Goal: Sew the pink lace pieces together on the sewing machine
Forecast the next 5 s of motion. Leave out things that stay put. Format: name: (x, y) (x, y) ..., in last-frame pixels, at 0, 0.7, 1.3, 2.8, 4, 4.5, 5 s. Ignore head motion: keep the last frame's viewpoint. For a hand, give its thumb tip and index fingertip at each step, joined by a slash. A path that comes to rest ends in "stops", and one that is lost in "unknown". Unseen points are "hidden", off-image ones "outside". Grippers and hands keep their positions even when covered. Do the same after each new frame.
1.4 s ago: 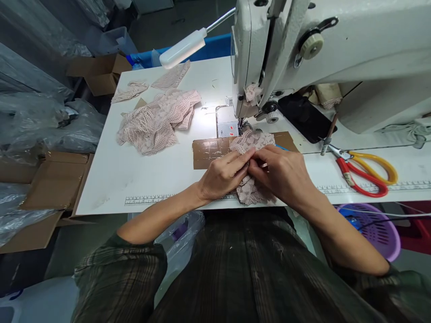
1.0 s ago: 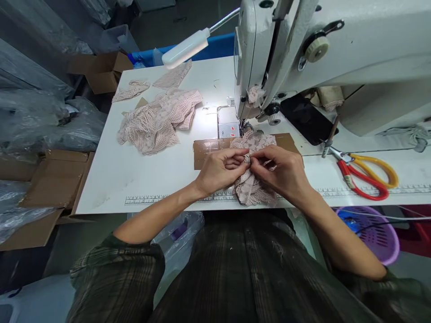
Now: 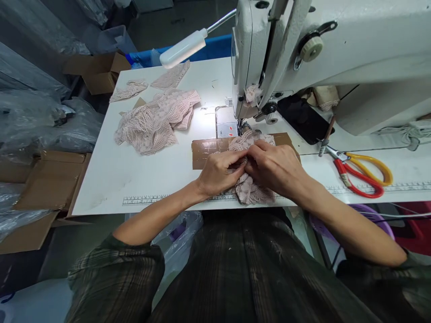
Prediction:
pink lace piece: (253, 167) (256, 168) (257, 166) (256, 167) (207, 167) (201, 168) (200, 166)
red and yellow scissors: (354, 169) (354, 169) (372, 171) (290, 178) (324, 161) stops
left hand: (247, 166)/(252, 155) (245, 161)/(240, 161) (245, 162)/(240, 161) (245, 162)/(242, 158) (179, 158)/(171, 152) (172, 155)/(164, 152) (174, 157)/(165, 151)
right hand: (251, 159)/(250, 160) (284, 161)/(275, 152) (356, 185)/(379, 159) (274, 184)/(273, 182) (272, 97)/(263, 96) (287, 127)/(276, 123) (259, 134)/(253, 136)

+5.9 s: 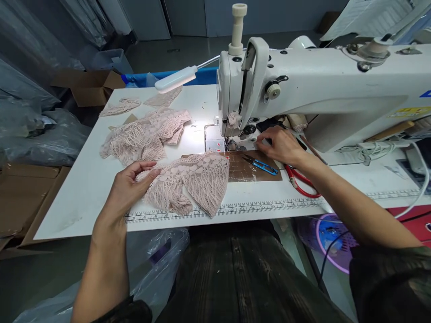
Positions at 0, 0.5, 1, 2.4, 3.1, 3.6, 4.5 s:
pink lace piece: (190, 182) (190, 182) (194, 183) (199, 193) (212, 197) (212, 197) (218, 192)
left hand: (160, 171)/(156, 166) (157, 172)/(156, 166) (155, 169)/(155, 167) (184, 181)/(186, 153) (227, 189)/(228, 178) (224, 188)/(222, 187) (230, 184)/(223, 178)
right hand: (260, 144)/(257, 143) (254, 149)/(248, 144) (298, 243)/(288, 234) (178, 179)/(183, 182) (224, 179)/(226, 180) (220, 182)/(221, 179) (310, 181)/(306, 170)

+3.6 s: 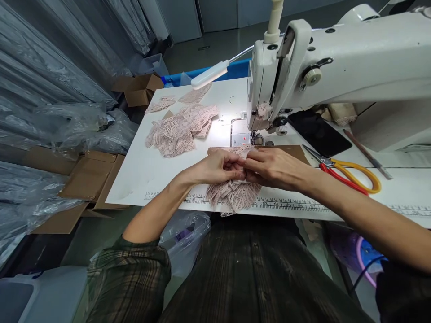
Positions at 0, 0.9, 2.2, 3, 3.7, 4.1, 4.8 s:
pink lace piece: (235, 186) (241, 182) stops
red and yellow scissors: (342, 172) (341, 176) (276, 194) (275, 194) (278, 203) (284, 190) (275, 194)
left hand: (247, 179)/(246, 178) (254, 176)/(246, 170) stops
right hand: (244, 173)/(245, 171) (351, 181)/(348, 169) (273, 197)/(279, 182) (272, 198)/(277, 180) (265, 207)/(266, 213) (279, 193)/(284, 175) (270, 196)/(280, 177)

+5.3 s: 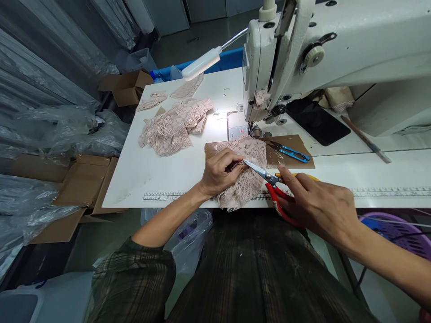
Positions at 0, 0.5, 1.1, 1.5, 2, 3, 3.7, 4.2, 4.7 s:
pink lace piece: (244, 175) (244, 175) (229, 166) (226, 169) (237, 171) (238, 175) (218, 172) (217, 176) (232, 180)
red and yellow scissors: (277, 187) (299, 178) (328, 166) (335, 165) stops
left hand: (252, 167)/(245, 162) (254, 169)/(245, 163) (192, 158)/(194, 141) (189, 160)/(194, 148) (207, 159)/(220, 149) (225, 173)/(230, 172) (167, 167)/(157, 163) (211, 162)/(211, 153) (247, 159)/(249, 147)

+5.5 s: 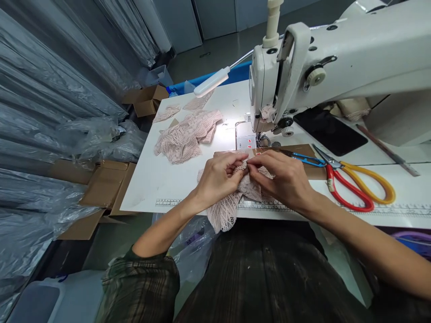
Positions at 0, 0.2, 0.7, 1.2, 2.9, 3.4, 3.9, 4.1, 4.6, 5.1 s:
red and yellow scissors: (352, 179) (352, 179) (352, 179) (352, 179) (325, 197) (281, 189) (280, 190) (280, 191) (334, 187) (348, 171)
left hand: (243, 171)/(250, 158) (242, 171)/(252, 159) (245, 169)/(253, 160) (246, 172)/(246, 173) (252, 176)/(247, 170) (249, 175)/(247, 170) (248, 176)/(247, 170) (248, 176)/(247, 170) (246, 172)/(245, 157) (243, 168)/(245, 161)
right hand: (253, 168)/(248, 167) (253, 166)/(251, 167) (255, 164)/(254, 167) (255, 164)/(256, 168) (312, 210)/(314, 209) (274, 188)/(277, 177) (276, 190)/(276, 179) (276, 191)/(275, 181) (323, 190)/(328, 168) (266, 198)/(262, 196)

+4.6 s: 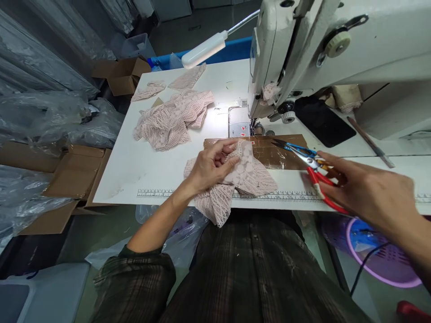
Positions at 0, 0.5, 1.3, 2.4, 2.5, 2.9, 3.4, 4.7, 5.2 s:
pink lace piece: (230, 176) (230, 176) (207, 168) (163, 161) (190, 179) (229, 182) (238, 182) (229, 185) (226, 183)
red and yellow scissors: (323, 178) (337, 162) stops
left hand: (239, 161)/(238, 145) (236, 157)/(238, 150) (208, 141)/(203, 132) (151, 138)/(145, 128) (203, 158)/(199, 142) (242, 166)/(250, 149) (244, 174)/(247, 177) (245, 176)/(248, 178) (247, 174)/(245, 175)
right hand: (314, 180)/(318, 159) (258, 189)/(254, 186) (264, 225)/(260, 217) (273, 238)/(253, 238) (263, 217)/(246, 180) (253, 172)/(248, 160) (267, 171)/(258, 169) (254, 170)/(251, 171) (255, 169)/(255, 174)

